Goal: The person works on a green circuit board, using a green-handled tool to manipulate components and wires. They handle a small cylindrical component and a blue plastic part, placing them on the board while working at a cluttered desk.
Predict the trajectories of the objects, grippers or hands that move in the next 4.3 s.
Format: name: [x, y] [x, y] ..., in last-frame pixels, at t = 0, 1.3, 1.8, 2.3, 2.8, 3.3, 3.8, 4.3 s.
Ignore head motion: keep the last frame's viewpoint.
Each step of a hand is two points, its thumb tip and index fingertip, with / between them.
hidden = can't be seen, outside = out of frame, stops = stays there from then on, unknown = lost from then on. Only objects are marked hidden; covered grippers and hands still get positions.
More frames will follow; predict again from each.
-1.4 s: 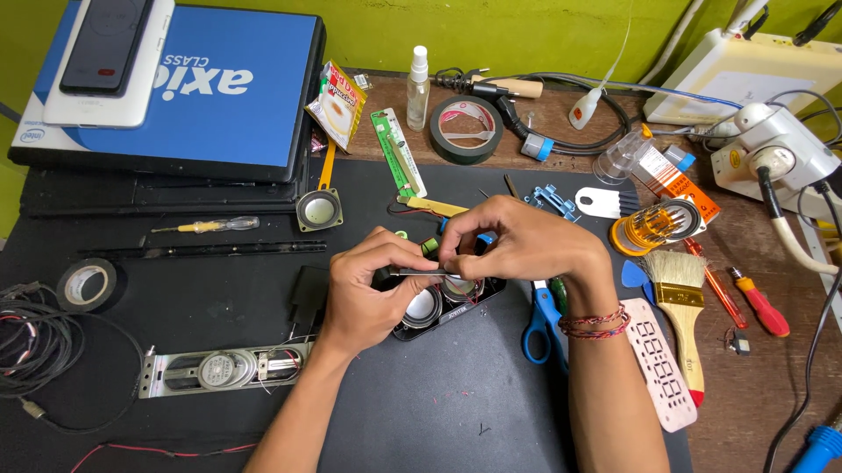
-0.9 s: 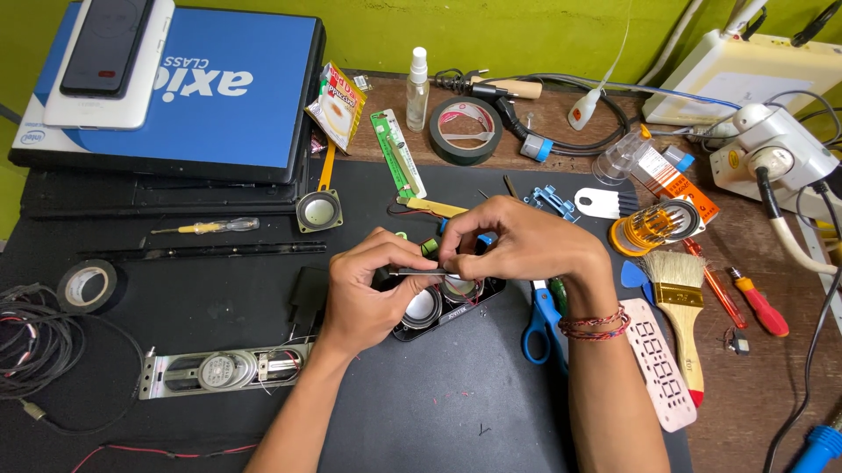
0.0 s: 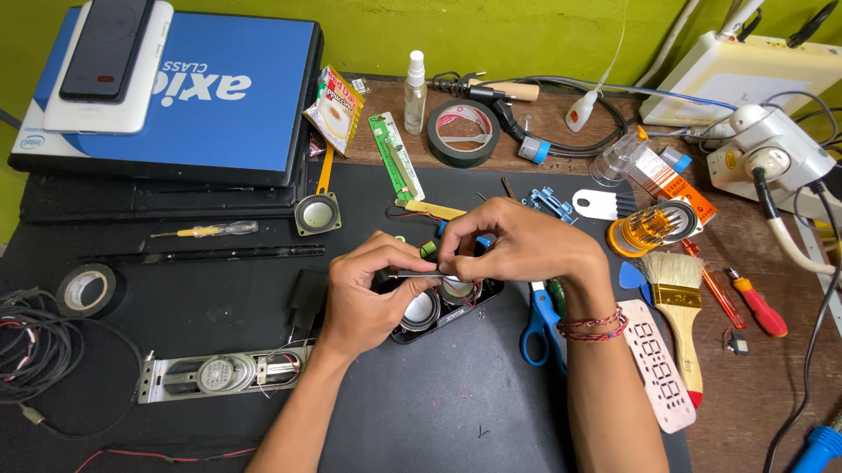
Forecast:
green circuit board: [429, 275] [426, 270] [425, 242] [425, 246] [426, 245] [427, 244] [430, 243] [438, 266]
left hand: [441, 276]/[433, 271] [441, 273]/[433, 265] [418, 251]/[402, 226] [417, 250]/[405, 227] [412, 248]/[403, 228] [411, 247]/[404, 225] [415, 250]/[405, 225] [424, 270]/[419, 262]
right hand: [455, 271]/[453, 277] [454, 260]/[450, 261] [455, 251]/[457, 227] [452, 246]/[462, 237] [460, 236]/[457, 228] [461, 233]/[456, 226] [459, 231]/[457, 224] [453, 251]/[452, 235]

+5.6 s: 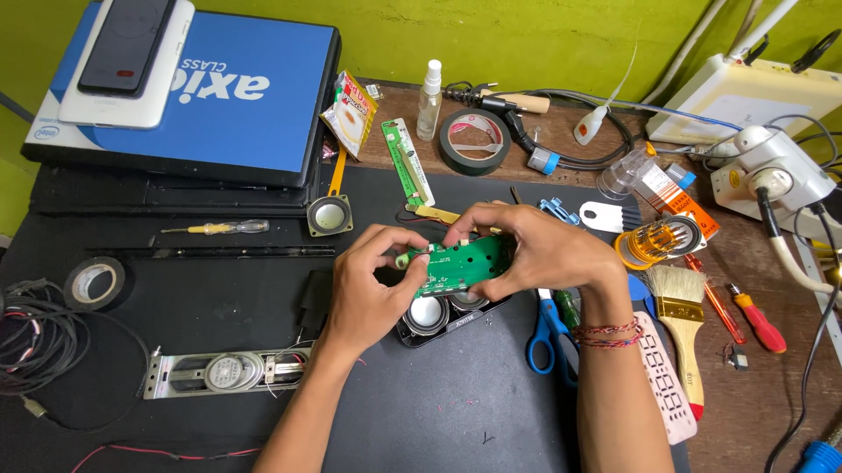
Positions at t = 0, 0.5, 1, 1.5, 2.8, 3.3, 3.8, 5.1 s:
green circuit board: [458, 265] [468, 288] [463, 302] [454, 312] [457, 320] [454, 319] [454, 321] [457, 315]
red and black battery wire with white connector: [433, 248] [437, 253] [441, 260] [435, 265] [438, 263] stops
left hand: [426, 264]/[428, 248] [431, 259]/[433, 255] [434, 268]/[434, 262] [428, 269]/[425, 270] [430, 276]/[430, 277] stops
right hand: [478, 306]/[462, 252] [462, 265]/[451, 253] [464, 270]/[460, 274] [455, 282]/[452, 285] [458, 275]/[465, 286] [456, 277]/[468, 285] [456, 280]/[468, 288] [466, 277]/[472, 285]

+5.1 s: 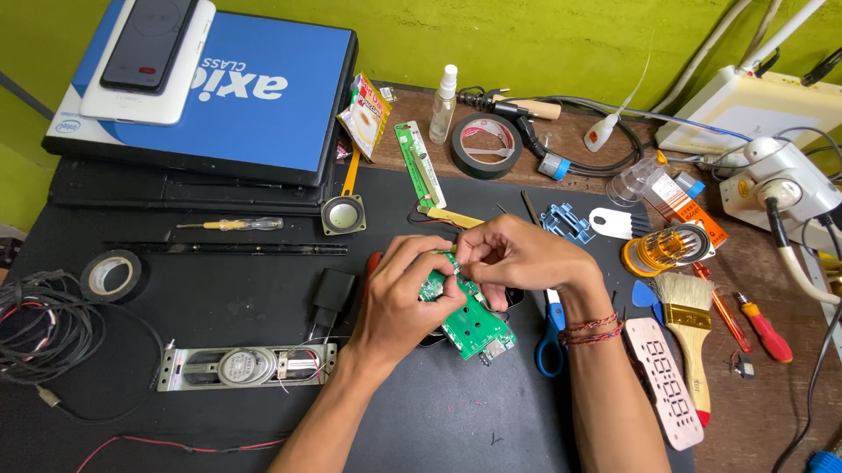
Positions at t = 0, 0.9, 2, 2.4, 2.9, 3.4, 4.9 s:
green circuit board: [467, 315] [471, 313] [473, 300] [480, 273] [497, 251] [498, 245] [494, 244]
red and black battery wire with white connector: [453, 264] [457, 260] [431, 257] [401, 241] [410, 245] [408, 244] [414, 224]
left hand: [444, 270]/[443, 275] [446, 270]/[447, 273] [430, 256]/[433, 258] [401, 240]/[404, 236] [409, 254]/[415, 239] [401, 252]/[413, 239] [414, 233]/[416, 213]
right hand: [476, 278]/[482, 286] [480, 275]/[484, 282] [484, 269]/[483, 278] [491, 238]/[485, 249] [507, 215]/[497, 221] [512, 206]/[498, 207] [511, 213]/[495, 210]

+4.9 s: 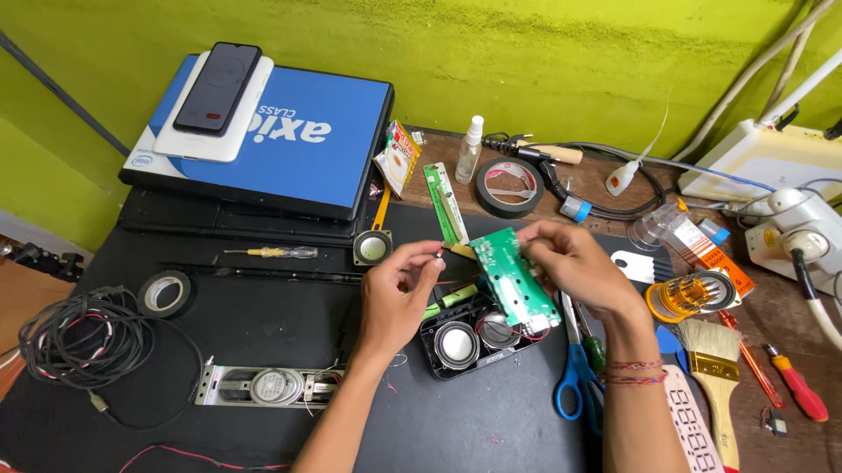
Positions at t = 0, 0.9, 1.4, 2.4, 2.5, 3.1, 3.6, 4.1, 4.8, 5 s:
green circuit board: [513, 280] [515, 288] [514, 288] [512, 306] [512, 306] [515, 312] stops
light blue plastic frame part: [587, 260] [587, 260] [587, 260] [587, 260] [587, 260] [587, 260] [587, 260] [587, 260] [584, 259] [558, 236]
red and black battery wire with white connector: [438, 258] [424, 252] [431, 254] [449, 269] [449, 271] [456, 278] stops
left hand: [438, 266]/[440, 248] [426, 259]/[422, 239] [450, 281]/[450, 273] [442, 274]/[450, 266] [441, 276]/[451, 272] [446, 283]/[449, 270] stops
right hand: [529, 251]/[514, 248] [532, 258]/[518, 254] [532, 261]/[516, 255] [523, 292]/[510, 270] [520, 295]/[508, 272] [530, 271]/[517, 257] [599, 249]/[595, 235] [634, 254]/[634, 239] [591, 274]/[587, 270] [576, 256]/[568, 250]

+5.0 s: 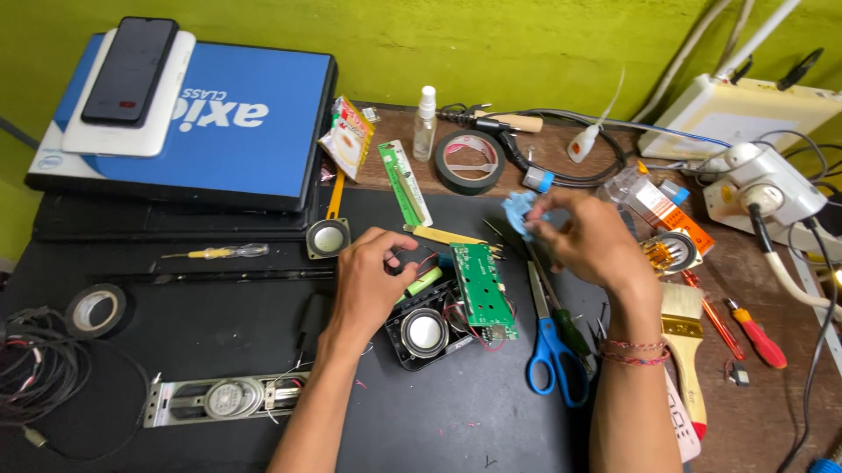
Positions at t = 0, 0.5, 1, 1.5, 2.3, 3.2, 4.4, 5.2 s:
green circuit board: [483, 289] [483, 289] [483, 289] [483, 289] [490, 302] [475, 315] [474, 322] [476, 306]
light blue plastic frame part: [522, 213] [418, 246] [414, 253] [408, 253] [426, 257] stops
red and black battery wire with white connector: [421, 263] [409, 264] hidden hidden [395, 226] [401, 234] [424, 244] [438, 274]
left hand: [412, 271]/[415, 250] [413, 272]/[408, 248] [399, 263]/[410, 234] [388, 237]/[402, 228] [392, 232]/[385, 215] [406, 242]/[395, 225] [423, 242]/[427, 230] [432, 280]/[439, 272]
right hand: [542, 231]/[534, 225] [443, 243]/[436, 252] [440, 249]/[441, 263] [436, 258]/[427, 235] [454, 280]/[465, 241] [461, 273]/[456, 263] [453, 292]/[435, 255] [464, 260]/[461, 265]

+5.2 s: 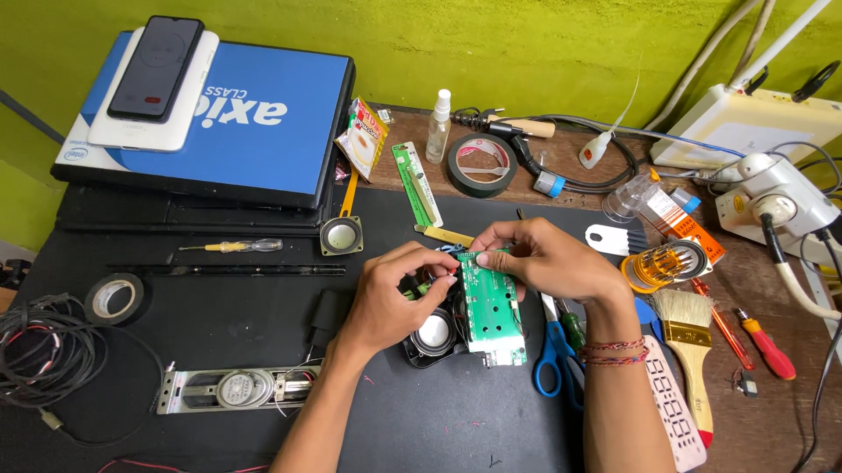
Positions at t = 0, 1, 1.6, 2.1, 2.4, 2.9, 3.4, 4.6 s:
left hand: [448, 278]/[455, 270] [450, 283]/[455, 274] [452, 280]/[452, 273] [451, 264]/[454, 262] [450, 262]/[453, 262] [448, 261]/[452, 264] [452, 265]/[451, 258] [463, 276]/[469, 272]
right hand: [479, 260]/[476, 264] [481, 253]/[476, 255] [490, 256]/[484, 238] [492, 251]/[480, 241] [491, 254]/[478, 238] [487, 255]/[477, 237] [486, 256]/[477, 235] [484, 256]/[479, 243]

